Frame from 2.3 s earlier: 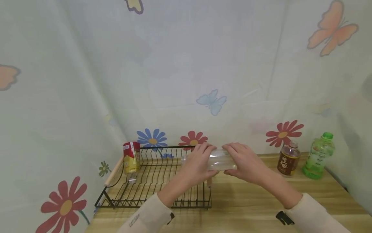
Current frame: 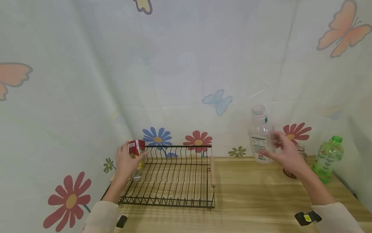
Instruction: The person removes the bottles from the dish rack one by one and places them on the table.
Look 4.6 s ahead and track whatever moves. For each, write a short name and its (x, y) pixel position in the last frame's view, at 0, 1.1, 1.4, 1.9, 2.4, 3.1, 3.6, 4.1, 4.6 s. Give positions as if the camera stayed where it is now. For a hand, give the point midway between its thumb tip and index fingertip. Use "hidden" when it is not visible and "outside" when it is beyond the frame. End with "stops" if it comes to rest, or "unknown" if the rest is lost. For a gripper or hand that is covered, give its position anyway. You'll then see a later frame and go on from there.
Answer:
clear plastic bottle with white label: (261, 136) (270, 151) (271, 154) (270, 157) (271, 156) stops
bottle with red and yellow label: (138, 157) (138, 158) (138, 158) (139, 158) (142, 158) (143, 158) (143, 157) (149, 151) (166, 148)
left hand: (135, 145) (135, 153) (135, 153) (136, 154) (138, 156) (140, 157) (141, 156) (146, 149) (167, 147)
right hand: (258, 141) (264, 153) (265, 156) (265, 159) (265, 160) (266, 161) (266, 159) (276, 142) (275, 135)

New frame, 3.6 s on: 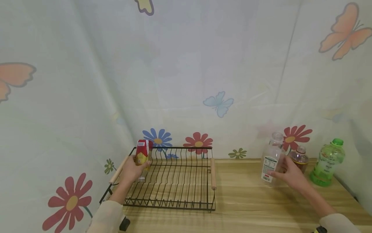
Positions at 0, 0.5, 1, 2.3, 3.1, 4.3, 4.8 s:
bottle with red and yellow label: (143, 158) (149, 152) (167, 149) (216, 168) (217, 168) (233, 149) (240, 145)
left hand: (141, 157) (146, 150) (167, 148) (211, 167) (214, 167) (192, 162) (186, 181)
right hand: (267, 161) (277, 144) (275, 137) (217, 165) (216, 166) (232, 150) (235, 147)

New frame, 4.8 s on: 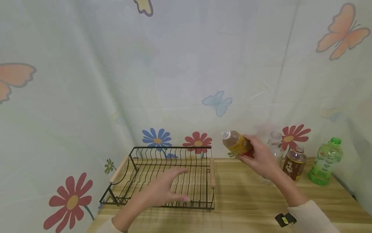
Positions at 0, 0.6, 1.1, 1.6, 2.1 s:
bottle with red and yellow label: (239, 144) (237, 153) (235, 161) (236, 166) (237, 166)
left hand: (186, 180) (181, 201) stops
right hand: (234, 146) (233, 152) (231, 160) (232, 164) (232, 164)

